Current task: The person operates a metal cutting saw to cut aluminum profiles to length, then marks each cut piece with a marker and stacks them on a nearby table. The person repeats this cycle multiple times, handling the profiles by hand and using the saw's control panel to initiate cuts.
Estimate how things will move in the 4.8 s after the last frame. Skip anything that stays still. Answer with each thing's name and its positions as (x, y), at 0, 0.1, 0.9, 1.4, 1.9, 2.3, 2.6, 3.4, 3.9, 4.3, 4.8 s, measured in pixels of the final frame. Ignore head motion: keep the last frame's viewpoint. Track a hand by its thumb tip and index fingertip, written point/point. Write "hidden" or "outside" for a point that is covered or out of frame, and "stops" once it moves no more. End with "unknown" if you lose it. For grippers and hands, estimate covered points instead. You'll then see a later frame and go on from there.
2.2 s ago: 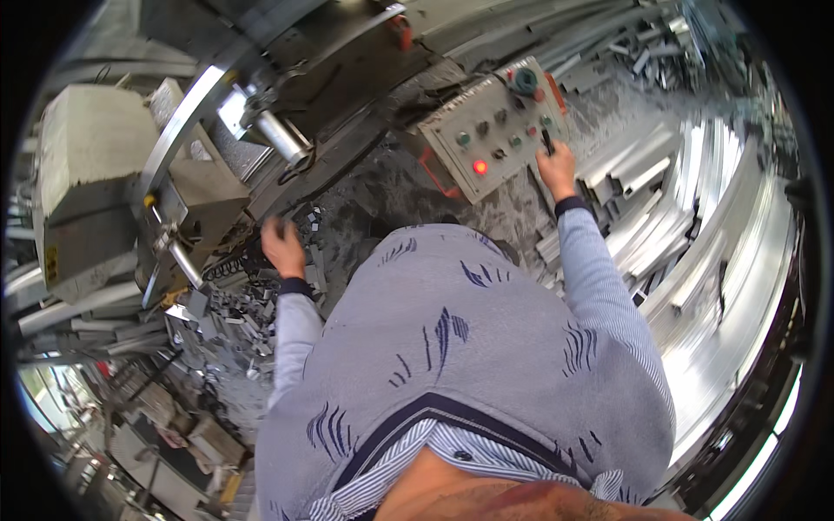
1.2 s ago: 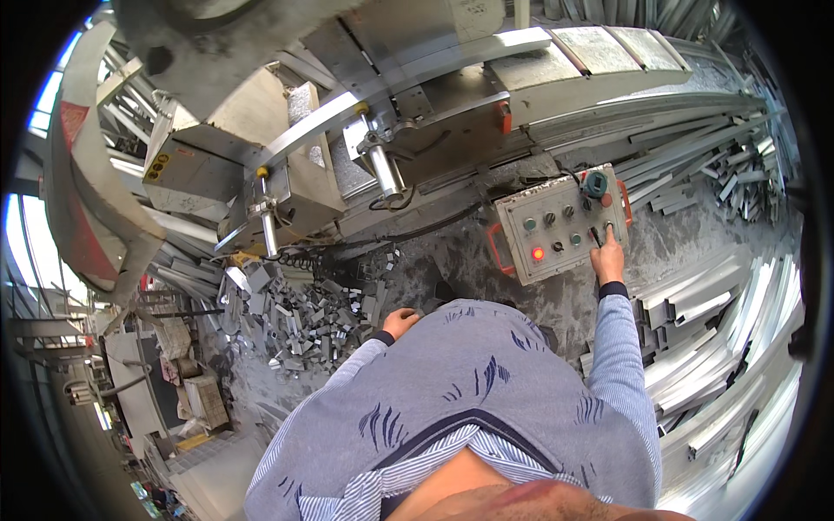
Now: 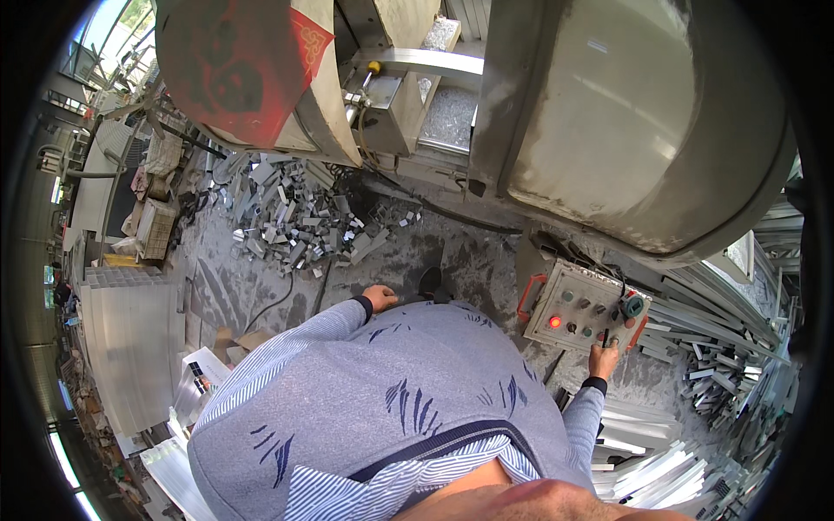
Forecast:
left hand: (398, 299)/(393, 294) (398, 299)/(393, 293) (400, 293)/(395, 292) (395, 282)/(395, 275) (408, 279)/(410, 272) (413, 285)/(416, 279) (408, 281)/(409, 274) (406, 275)/(405, 269) (407, 273)/(406, 268) (409, 275)/(408, 269) (416, 299)/(411, 294)

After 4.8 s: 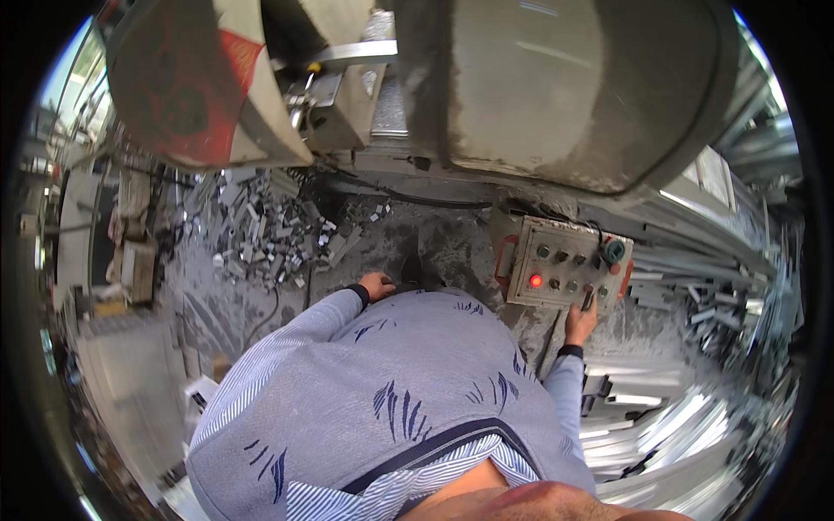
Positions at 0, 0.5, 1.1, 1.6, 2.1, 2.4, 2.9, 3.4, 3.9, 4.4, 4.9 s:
black marker pen: (588, 300) (574, 285) (567, 287) (564, 289) (565, 288) (566, 304) (513, 336) (478, 350) (508, 275) (474, 287) (472, 323)
rectangular aluminum profile: (361, 51) (361, 51) (361, 51) (361, 51) (361, 51) (361, 51) (361, 51) (410, 48) (437, 112) (482, 347) (413, 361)
left hand: (394, 287)/(389, 284) (387, 298)/(382, 294) (387, 297)/(382, 293) (389, 297)/(384, 292) (395, 292)/(389, 287) (388, 239)/(388, 233) (390, 80)/(387, 64) (398, 69)/(399, 49) (396, 145)/(411, 123) (410, 351)/(433, 309) (343, 381)/(377, 351)
right hand: (577, 303)/(595, 292) (561, 279)/(559, 286) (557, 279)/(553, 287) (556, 278)/(554, 288) (552, 282)/(550, 291) (562, 300)/(554, 305) (537, 331)/(522, 328) (487, 349)/(484, 346) (511, 270)/(506, 264) (468, 281)/(463, 283) (466, 313)/(468, 322)

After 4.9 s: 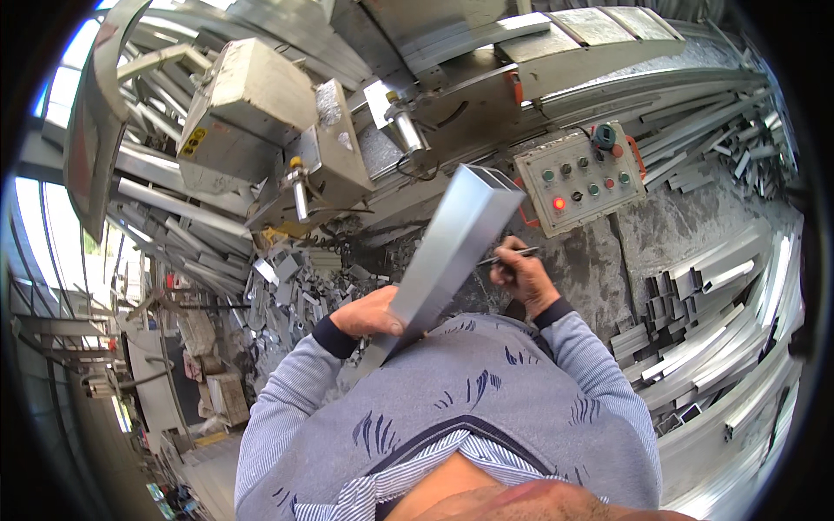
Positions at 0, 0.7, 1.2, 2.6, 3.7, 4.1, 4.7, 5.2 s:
black marker pen: (511, 255) (323, 392) (303, 431) (328, 403) (391, 353) (344, 410) (285, 469) (291, 496)
black marker cap: hidden hidden hidden hidden hidden hidden (436, 505) (484, 452)
rectangular aluminum profile: (437, 267) (291, 388) (298, 431) (315, 420) (327, 440) (319, 477) (302, 510) (307, 520)
left hand: (400, 333)/(431, 310) (347, 381)/(309, 351) (323, 402)/(303, 380) (352, 389)/(318, 376) (326, 441)/(323, 430) (321, 475)/(328, 464) (428, 503)/(428, 497) (472, 452)/(487, 453)
right hand: (500, 249)/(507, 256) (315, 394)/(309, 382) (298, 434)/(288, 428) (321, 413)/(315, 407) (399, 372)/(383, 359) (353, 423)/(346, 414) (293, 476)/(291, 473) (297, 503)/(296, 499)

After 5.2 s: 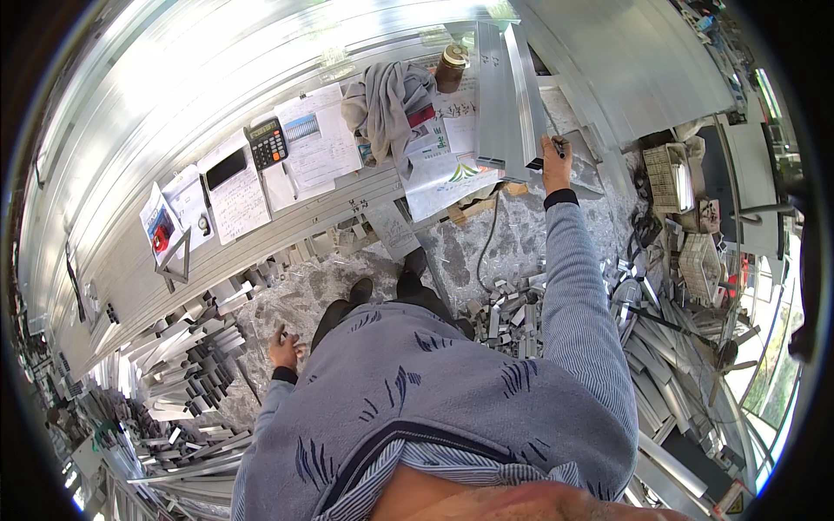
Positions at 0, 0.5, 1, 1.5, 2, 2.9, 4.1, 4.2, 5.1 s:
black marker pen: (559, 146) (540, 155) (525, 158) (525, 154) (528, 159) (423, 352) outside outside (264, 452)
black marker cap: (281, 333) (303, 341) (304, 340) (314, 350) (314, 329) (356, 282) (355, 520) outside hidden
rectangular aluminum profile: (525, 94) (512, 100) (505, 96) (504, 91) (501, 97) hidden hidden hidden hidden
left hand: (291, 335)/(282, 323) (312, 340)/(304, 328) (313, 342)/(306, 332) (322, 348)/(315, 339) (324, 330)/(317, 321) (353, 292)/(363, 278) (351, 520)/(356, 519) outside/(352, 520) outside
right hand: (545, 136)/(551, 137) (527, 147)/(534, 149) (513, 158)/(534, 156) (512, 157)/(532, 150) (516, 156)/(538, 151) (415, 343)/(420, 333) outside/(351, 520) outside (259, 457)/(261, 453)

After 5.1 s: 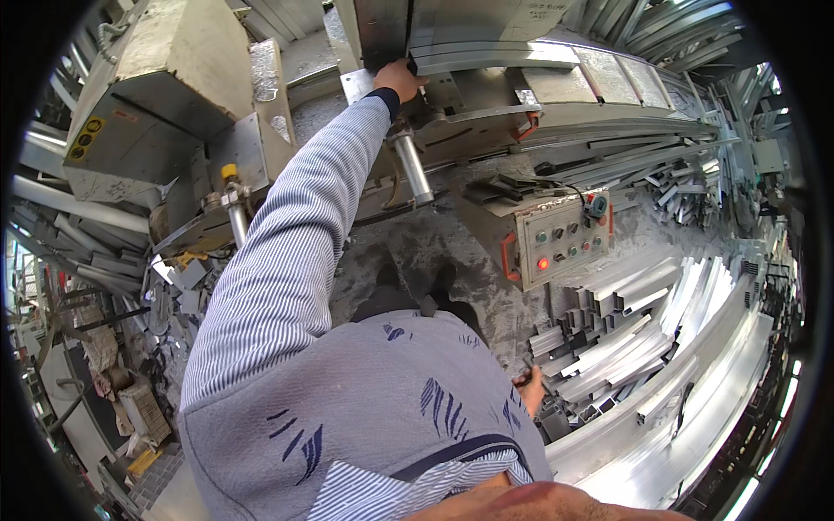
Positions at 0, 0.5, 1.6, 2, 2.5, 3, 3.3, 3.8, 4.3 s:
black marker pen: (526, 373) (538, 343) (509, 292) (520, 304) (530, 347) (557, 333) (604, 317) (643, 301) hidden
rectangular aluminum profile: (495, 55) (450, 55) (296, 96) (294, 94) (337, 81) (525, 61) (694, 221) (697, 273) (670, 264)
left hand: (427, 78)/(407, 62) (376, 76)/(361, 68) (227, 149)/(218, 142) (231, 146)/(208, 135) (292, 116)/(282, 93) (417, 103)/(411, 61) (656, 236)/(634, 209) (678, 243)/(660, 252) (637, 167)/(629, 158)
right hand: (538, 366)/(532, 370) (546, 342)/(542, 347) (515, 289)/(511, 299) (511, 295)/(509, 299) (529, 334)/(522, 339) (552, 326)/(546, 320) (596, 324)/(600, 306) (643, 307)/(640, 292) (644, 279)/(634, 279)

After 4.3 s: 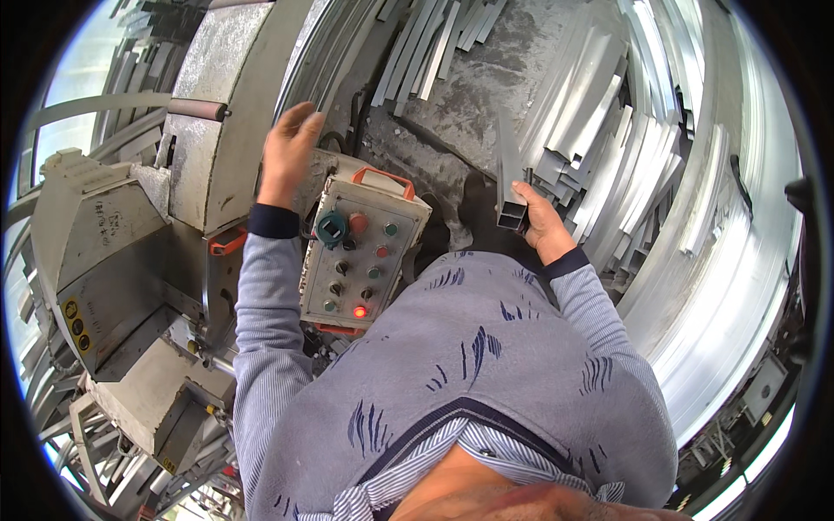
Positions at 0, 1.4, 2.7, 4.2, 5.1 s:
black marker pen: hidden hidden (443, 89) (495, 62) (508, 56)
left hand: (319, 116)/(312, 107) (476, 148)/(438, 129) (449, 125)/(435, 117) (446, 120)/(436, 117) (451, 100)/(444, 96)
right hand: (515, 181)/(505, 187) (476, 60)/(487, 64) (434, 93)/(438, 98) (487, 59)/(486, 62) (499, 50)/(498, 53)

